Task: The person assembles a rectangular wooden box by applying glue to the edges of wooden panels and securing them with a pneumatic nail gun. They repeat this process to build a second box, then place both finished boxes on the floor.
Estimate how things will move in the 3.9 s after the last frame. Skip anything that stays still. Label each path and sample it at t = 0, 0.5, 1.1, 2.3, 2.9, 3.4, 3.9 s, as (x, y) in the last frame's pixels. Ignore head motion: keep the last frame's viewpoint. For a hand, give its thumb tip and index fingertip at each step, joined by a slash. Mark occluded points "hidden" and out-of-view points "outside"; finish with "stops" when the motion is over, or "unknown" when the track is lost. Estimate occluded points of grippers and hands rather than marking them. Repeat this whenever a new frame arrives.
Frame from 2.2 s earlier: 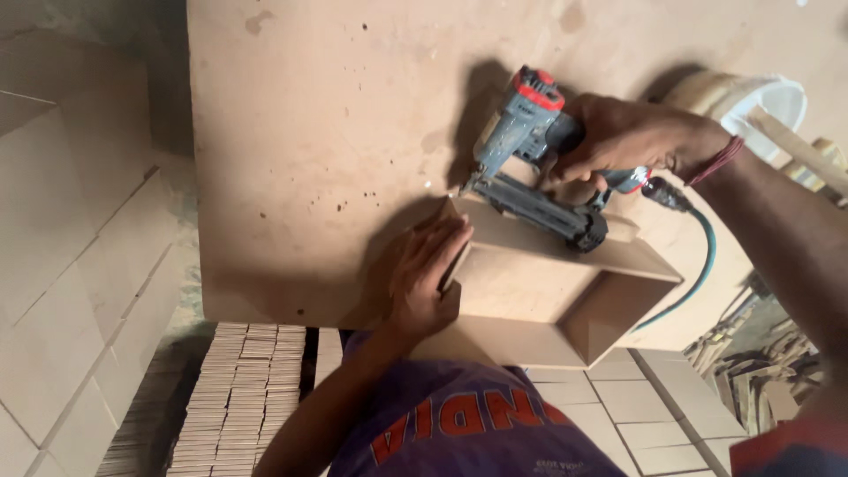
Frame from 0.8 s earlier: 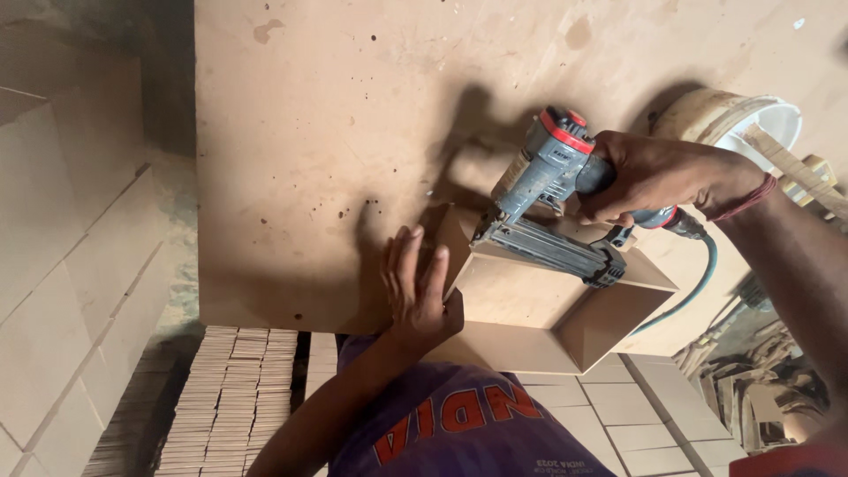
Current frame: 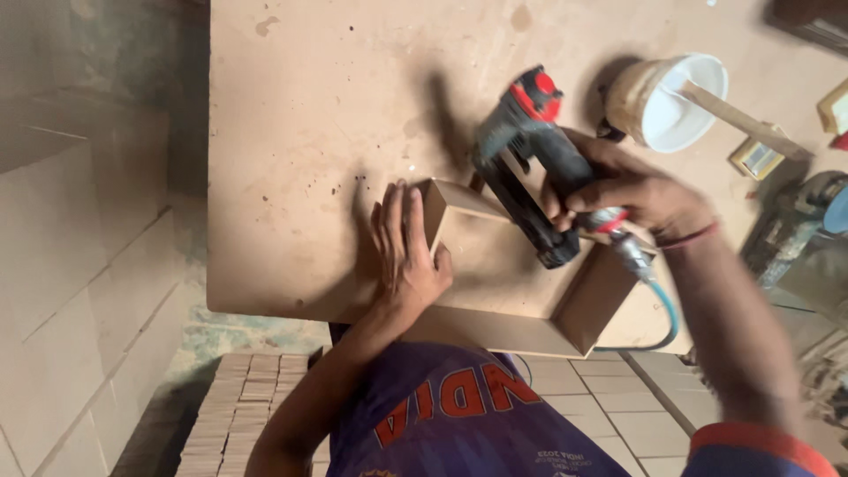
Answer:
grey and red pneumatic nail gun: (543, 166) (469, 224) (372, 214) (373, 221) (372, 239) (370, 241) (365, 331)
left hand: (438, 242)/(411, 191) (415, 256)/(375, 203) (320, 174)/(352, 154) (324, 182)/(354, 164) (328, 193)/(353, 177) (329, 195)/(352, 180) (357, 255)/(352, 221)
right hand: (570, 209)/(537, 158) (430, 265)/(522, 175) (312, 246)/(375, 216) (310, 264)/(383, 222) (308, 282)/(382, 238) (308, 284)/(380, 241) (325, 381)/(409, 318)

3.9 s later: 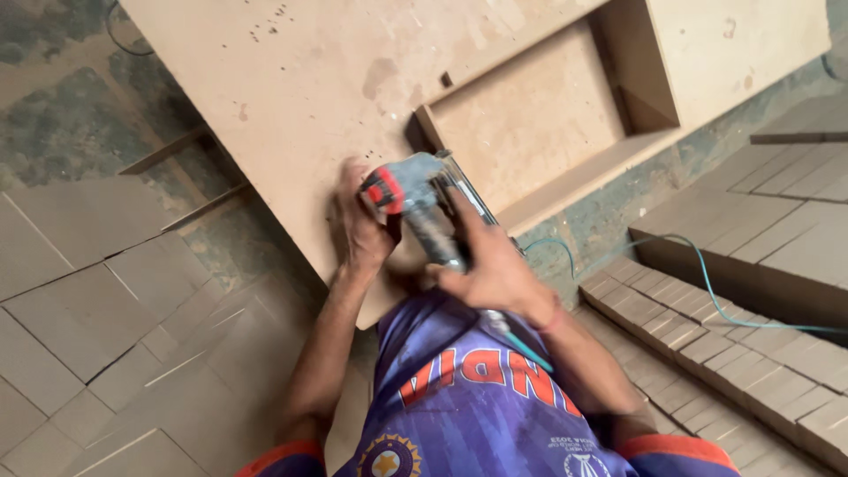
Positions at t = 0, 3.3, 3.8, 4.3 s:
grey and red pneumatic nail gun: (431, 215) (493, 291) (500, 297) (529, 311)
rectangular wooden box frame: (546, 113) hidden hidden (492, 204)
right hand: (436, 271)/(453, 181) (487, 298)/(488, 288) (492, 306)/(494, 294) (521, 335)/(516, 308)

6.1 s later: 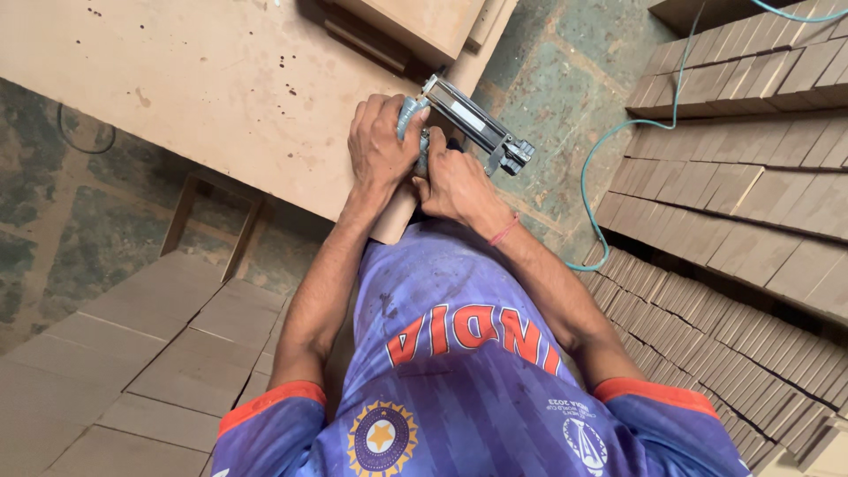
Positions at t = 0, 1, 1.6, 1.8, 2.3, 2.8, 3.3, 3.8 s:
grey and red pneumatic nail gun: (448, 133) (458, 127) (459, 121) (461, 126) outside outside outside outside
rectangular wooden box frame: (417, 20) (417, 20) (417, 20) (417, 20) (417, 20) outside (439, 13) outside
left hand: (422, 113)/(405, 101) (428, 115)/(407, 96) (429, 116)/(408, 97) (432, 120)/(414, 102) (367, 67)/(364, 59) (386, 21)/(379, 29) (393, 27)/(375, 39) outside
right hand: (420, 179)/(438, 135) (425, 186)/(448, 127) (425, 185)/(445, 129) (430, 192)/(453, 129) (643, 2)/outside outside outside outside

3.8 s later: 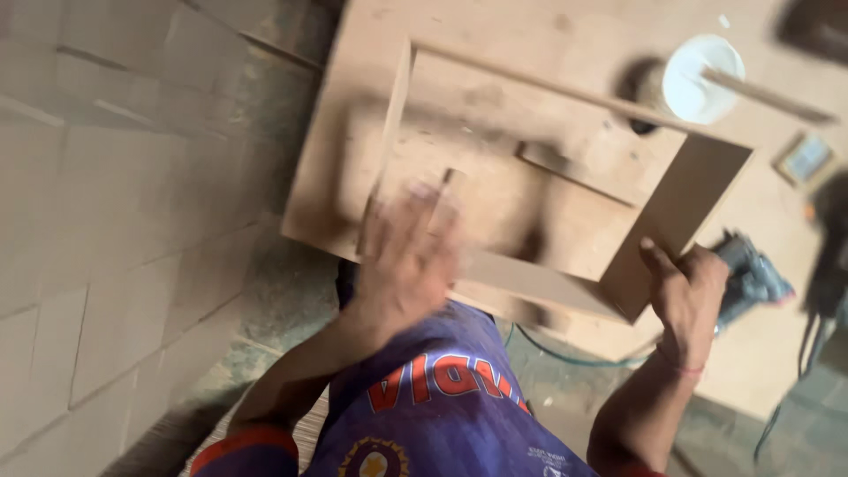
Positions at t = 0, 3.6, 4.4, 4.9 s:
rectangular wooden box frame: (543, 179) outside hidden hidden
left hand: (454, 254)/(452, 208) (268, 49)/(267, 64) (286, 172)/(280, 180) unknown
right hand: (644, 243)/(648, 243) outside (611, 113)/(651, 61) outside

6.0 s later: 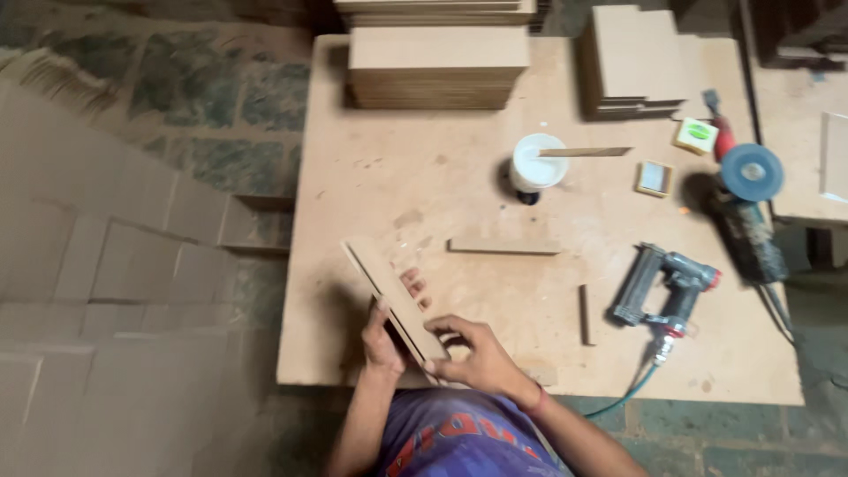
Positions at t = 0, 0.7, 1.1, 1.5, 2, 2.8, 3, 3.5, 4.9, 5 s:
pair of short wooden panels: (395, 305) (311, 401) (410, 405) (471, 382) (452, 356) (434, 320) (423, 326) (413, 336) (363, 389) (365, 386)
wooden glue spreader stick: (583, 152) (583, 152) (583, 152) (583, 152) (592, 156) (588, 158) (560, 186) (473, 293) (497, 398) (495, 361)
left hand: (379, 303)/(394, 265) (362, 396)/(377, 324) (454, 421)/(434, 332) (489, 394)/(466, 324) (446, 378)/(440, 331) (428, 358)/(426, 304) (423, 358)/(422, 305) (427, 358)/(428, 298) (387, 382)/(409, 338) (388, 383)/(411, 338)
right hand: (433, 363)/(428, 327) (403, 368)/(412, 327) (436, 364)/(442, 310) (467, 349)/(475, 302) (558, 177)/(546, 152) (572, 163)/(573, 159) (563, 186)/(561, 189) (474, 307)/(463, 285) (529, 403)/(483, 391) (531, 367)/(480, 361)

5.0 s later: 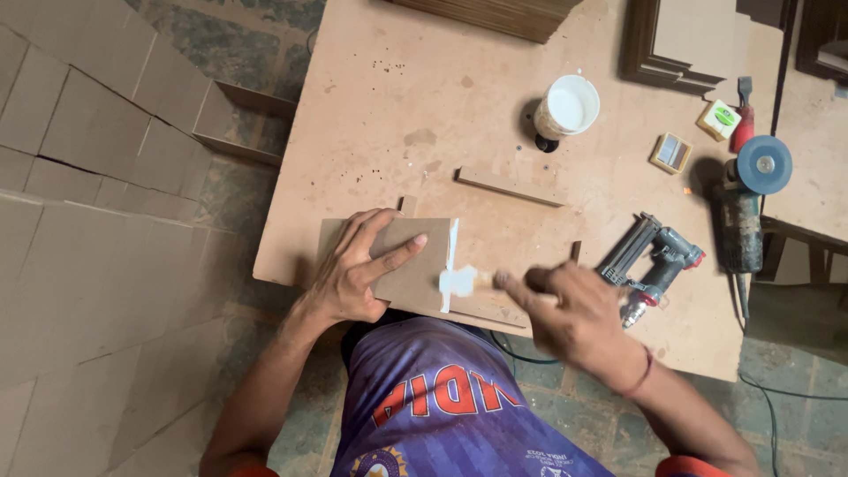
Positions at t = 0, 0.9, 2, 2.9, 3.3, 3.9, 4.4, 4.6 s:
pair of short wooden panels: (390, 262) (366, 218) (347, 204) (453, 207) (429, 216) (385, 187) (390, 187) (397, 187)
wooden glue spreader stick: (501, 281) (478, 255) (486, 228) (513, 189) (514, 182) (467, 264) (516, 221) (533, 199)
left hand: (383, 286)/(425, 239) (362, 241)/(379, 174) (320, 218)/(326, 150) (466, 252)/(408, 185) (417, 233)/(424, 220) (379, 204)/(381, 194) (386, 204)/(388, 192) (389, 205)/(391, 193)
right hand: (539, 289)/(495, 271) (477, 269)/(472, 239) (486, 242)/(483, 212) (475, 190)/(522, 151) (517, 182)/(502, 165) (475, 283)/(457, 257) (521, 242)/(513, 217) (537, 228)/(534, 198)

